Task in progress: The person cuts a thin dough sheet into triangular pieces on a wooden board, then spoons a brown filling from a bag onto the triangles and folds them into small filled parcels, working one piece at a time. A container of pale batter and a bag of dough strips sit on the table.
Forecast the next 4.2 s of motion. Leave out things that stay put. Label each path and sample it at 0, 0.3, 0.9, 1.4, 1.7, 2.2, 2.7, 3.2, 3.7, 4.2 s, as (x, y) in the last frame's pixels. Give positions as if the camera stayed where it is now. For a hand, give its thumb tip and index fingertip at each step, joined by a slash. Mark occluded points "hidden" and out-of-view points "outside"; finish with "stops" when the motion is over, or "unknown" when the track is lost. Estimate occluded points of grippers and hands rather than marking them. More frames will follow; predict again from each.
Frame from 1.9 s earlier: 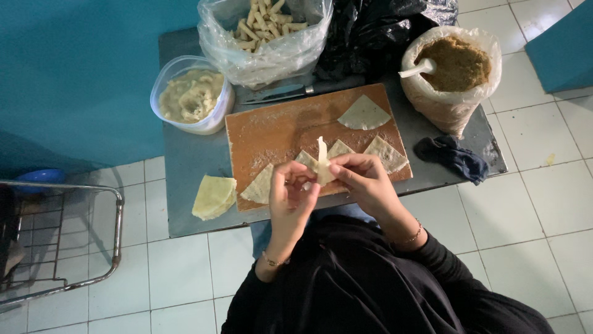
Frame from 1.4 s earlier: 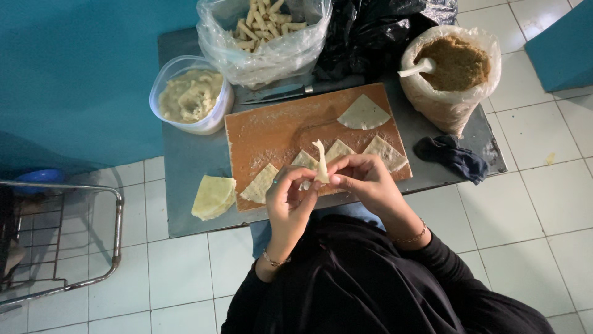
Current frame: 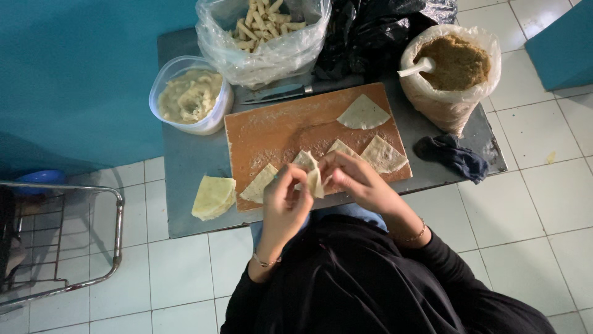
triangular dough wrapper: (315, 181) (321, 171) (318, 177) (321, 173) (323, 179) (319, 148) (346, 77) (321, 114) stops
triangular dough wrapper: (314, 183) (319, 176) (316, 180) (314, 178) (316, 182) (288, 169) (273, 174) (274, 174) (275, 174) (281, 169)
left hand: (310, 186)/(304, 184) (312, 190)/(309, 188) (321, 184)/(312, 163) (296, 183)/(300, 161) (312, 176)/(309, 169) (269, 169)/(268, 172) (255, 167)/(256, 170) (257, 168)/(257, 169) (259, 167)/(259, 168) (277, 168)/(262, 159)
right hand: (335, 175)/(320, 171) (326, 182)/(333, 173) (327, 185)/(326, 173) (340, 167)/(330, 153) (330, 171)/(319, 167) (329, 139)/(325, 144) (352, 75)/(347, 73) (335, 123)/(330, 121) (319, 115)/(324, 108) (332, 113)/(329, 108)

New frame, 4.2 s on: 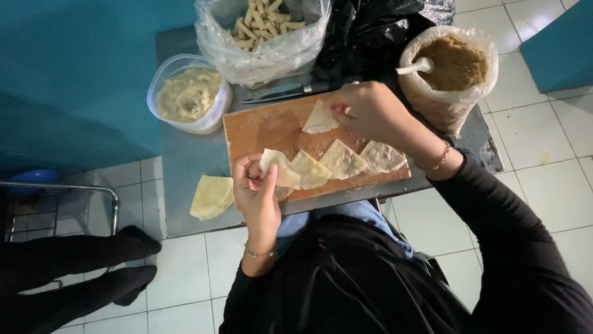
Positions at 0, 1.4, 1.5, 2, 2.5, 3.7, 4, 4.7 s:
triangular dough wrapper: (279, 169) (276, 172) (277, 172) (275, 161) (280, 139) (284, 135) stops
left hand: (276, 167)/(261, 158) (274, 168)/(254, 155) (274, 168)/(255, 155) (273, 169)/(254, 157) (228, 171)/(213, 169) (179, 162)/(171, 157) (194, 157)/(184, 151) (203, 155)/(193, 148)
right hand: (330, 113)/(327, 108) (339, 128)/(345, 126) (338, 133)/(342, 127) (291, 158)/(289, 162) (285, 129)/(284, 124) (281, 77)/(255, 61) (256, 93)/(217, 62) (234, 97)/(200, 80)

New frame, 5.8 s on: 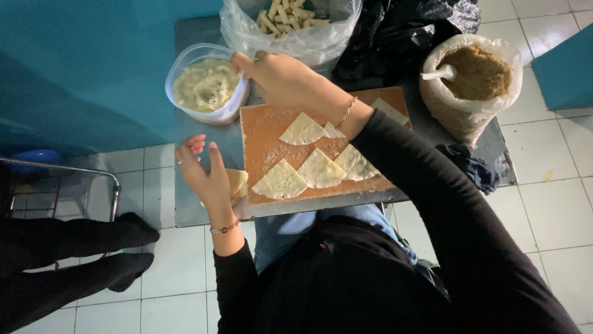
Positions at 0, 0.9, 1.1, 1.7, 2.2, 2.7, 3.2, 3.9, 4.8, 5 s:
left hand: (213, 145)/(204, 138) (216, 145)/(206, 138) (216, 144)/(210, 137) (313, 161)/(307, 134) (314, 162)/(305, 136) (314, 166)/(305, 143) (318, 157)/(305, 134) (343, 159)/(334, 130) stops
right hand: (258, 80)/(236, 67) (193, 96)/(193, 82) (212, 79)/(214, 68) (318, 119)/(319, 113) (318, 141)/(315, 122) (313, 167)/(305, 135) (331, 129)/(329, 105) (344, 143)/(349, 122) (338, 154)/(342, 122) (344, 141)/(348, 110)

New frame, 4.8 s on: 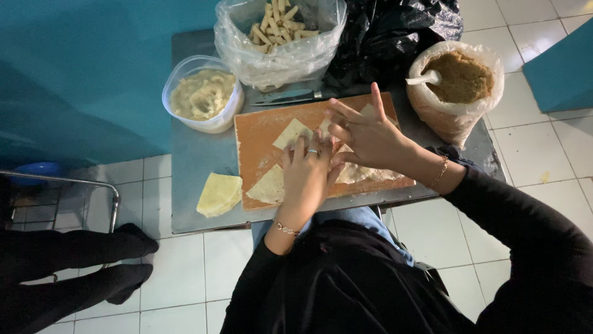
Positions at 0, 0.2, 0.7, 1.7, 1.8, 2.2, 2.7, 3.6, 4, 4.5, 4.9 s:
white plastic spoon: (425, 79) (425, 79) (425, 79) (425, 79) (425, 79) (425, 79) (425, 79) (388, 95) hidden hidden hidden
left hand: (341, 165)/(330, 138) (342, 163)/(331, 136) (374, 165)/(360, 129) (376, 162)/(362, 131) (373, 164)/(361, 132) (376, 164)/(361, 135) (375, 164)/(363, 132) (371, 162)/(362, 137) (322, 167)/(318, 142) (254, 159)/(245, 138) (198, 156)/(185, 139)
right hand: (334, 160)/(337, 129) (339, 147)/(342, 116) (391, 111)/(394, 98) (372, 142)/(374, 112) (369, 145)/(367, 112) (382, 139)/(377, 112) (370, 145)/(377, 111) (405, 100)/(419, 112) (489, 69)/(497, 69) (452, 81)/(457, 75) (444, 82)/(444, 76)

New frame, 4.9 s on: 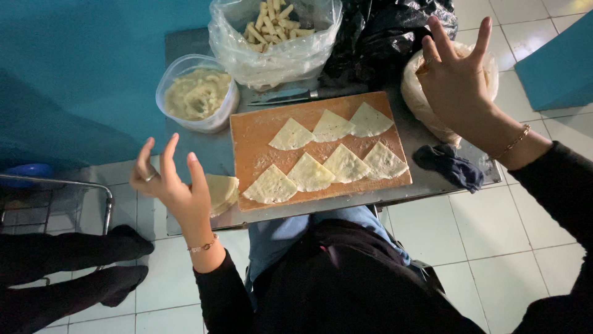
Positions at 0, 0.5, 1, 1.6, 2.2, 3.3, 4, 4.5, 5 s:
left hand: (193, 156)/(179, 139) (209, 153)/(183, 144) (219, 153)/(195, 144) (220, 153)/(194, 145) (295, 172)/(297, 156) (367, 196)/(370, 168) (366, 197)/(367, 171) (359, 196)/(366, 176) (341, 195)/(343, 179)
right hand: (438, 81)/(438, 74) (267, 90)/(248, 75) (197, 108)/(177, 81) (196, 100)/(186, 75) (401, 117)/(399, 118) (377, 202)/(388, 171) (375, 204)/(367, 164) (385, 169)/(388, 143) (361, 163)/(359, 152)

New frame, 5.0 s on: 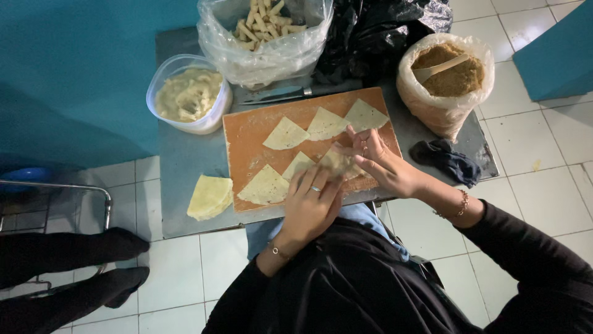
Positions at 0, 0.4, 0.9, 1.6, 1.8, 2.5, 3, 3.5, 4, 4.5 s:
left hand: (340, 192)/(341, 175) (340, 191)/(341, 175) (341, 188)/(340, 176) (342, 194)/(342, 175) (336, 203)/(333, 183) (314, 196)/(307, 178) (313, 197)/(306, 179) (313, 197)/(309, 179) (286, 213)/(278, 190) (284, 209)/(278, 188)
right hand: (359, 159)/(356, 148) (348, 185)/(342, 155) (349, 201)/(337, 166) (354, 183)/(349, 146) (337, 173)/(333, 133) (315, 199)/(313, 171) (316, 213)/(304, 179) (313, 197)/(322, 164) (295, 191)/(289, 168) (287, 200)/(284, 173)

